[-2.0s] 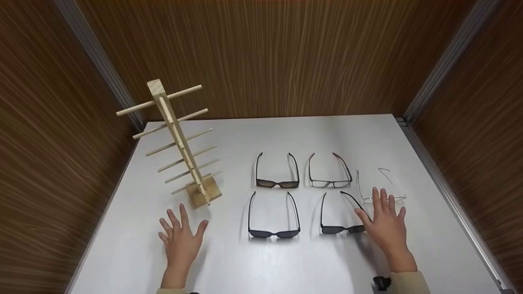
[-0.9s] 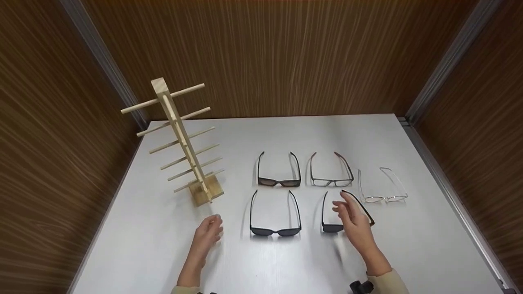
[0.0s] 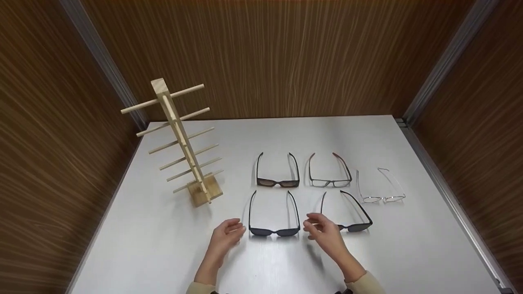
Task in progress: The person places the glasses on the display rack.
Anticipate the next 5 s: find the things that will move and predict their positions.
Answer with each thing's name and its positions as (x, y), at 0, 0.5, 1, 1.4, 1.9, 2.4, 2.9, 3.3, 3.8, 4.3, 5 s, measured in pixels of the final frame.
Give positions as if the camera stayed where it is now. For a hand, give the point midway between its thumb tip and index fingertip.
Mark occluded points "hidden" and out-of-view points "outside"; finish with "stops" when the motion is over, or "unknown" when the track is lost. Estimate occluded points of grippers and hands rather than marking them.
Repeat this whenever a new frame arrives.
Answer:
black sunglasses: (275, 232) (275, 232) (274, 231) (274, 231) (271, 231) (261, 231) (252, 229) (244, 227) (233, 224) (225, 219) (216, 207)
left hand: (247, 221) (254, 223) (257, 223) (258, 223) (255, 224) (243, 225) (234, 224) (226, 224) (215, 224) (207, 221) (199, 209)
right hand: (309, 217) (306, 220) (302, 223) (300, 222) (297, 222) (286, 220) (277, 216) (270, 213) (258, 208) (249, 201) (239, 190)

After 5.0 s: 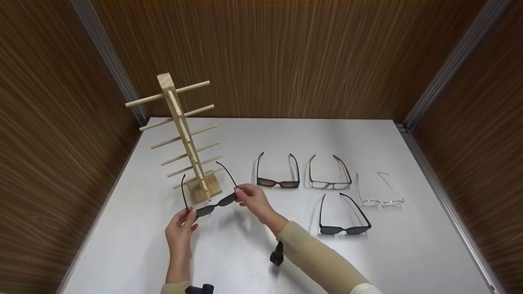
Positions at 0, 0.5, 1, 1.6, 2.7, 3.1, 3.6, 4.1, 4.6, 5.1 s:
black sunglasses: (216, 205) (209, 197) stops
left hand: (198, 207) (193, 199) (192, 194) (192, 197) (186, 200) (187, 204) (197, 209) (211, 209) (220, 207) (230, 205)
right hand: (240, 188) (233, 182) (232, 180) (232, 183) (239, 185) (247, 188) (255, 192) (266, 196) (272, 199) (279, 202)

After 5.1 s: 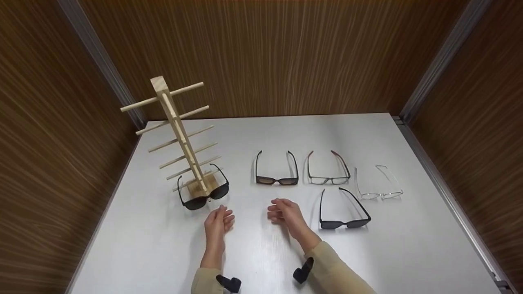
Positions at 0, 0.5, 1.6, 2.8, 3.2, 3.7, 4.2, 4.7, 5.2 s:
left hand: (230, 205) (240, 202) (267, 201) (298, 206) (309, 209) (317, 213) (325, 216) (328, 218) (323, 216)
right hand: (279, 199) (289, 197) (333, 193) (381, 203) (390, 210) (383, 214) (374, 215) (370, 216) (369, 214)

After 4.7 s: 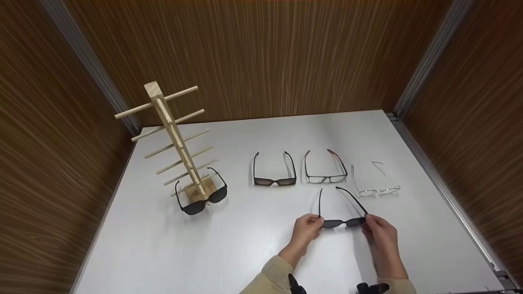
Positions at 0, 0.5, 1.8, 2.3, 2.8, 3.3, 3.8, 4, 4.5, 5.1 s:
black sunglasses: (344, 221) (341, 220) (320, 216) (310, 214) (302, 212) (292, 210) (282, 208) (279, 208) (271, 205) (258, 201)
left hand: (327, 216) (323, 214) (301, 211) (292, 210) (283, 209) (273, 208) (263, 207) (259, 207) (251, 205) (237, 203)
right hand: (369, 212) (368, 211) (345, 207) (336, 204) (328, 201) (318, 198) (308, 196) (305, 195) (297, 190) (283, 186)

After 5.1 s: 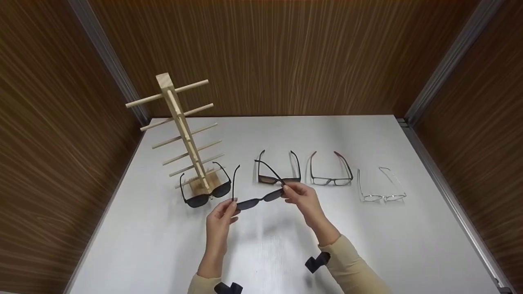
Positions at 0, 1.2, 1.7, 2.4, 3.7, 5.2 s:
black sunglasses: (261, 198) (247, 197) (235, 196) (221, 194) (208, 186) (207, 184)
left hand: (240, 199) (225, 201) (214, 202) (200, 199) (188, 191) (185, 193)
right hand: (287, 185) (272, 180) (260, 177) (245, 174) (234, 168) (238, 171)

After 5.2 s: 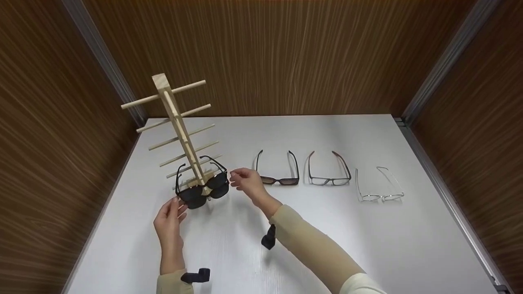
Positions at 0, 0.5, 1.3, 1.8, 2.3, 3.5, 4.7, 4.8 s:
left hand: (182, 195) (190, 204) (210, 210) (220, 211) (228, 211) (251, 193) (259, 177) (258, 176)
right hand: (236, 172) (242, 180) (261, 191) (270, 195) (279, 196) (307, 189) (307, 178) (307, 178)

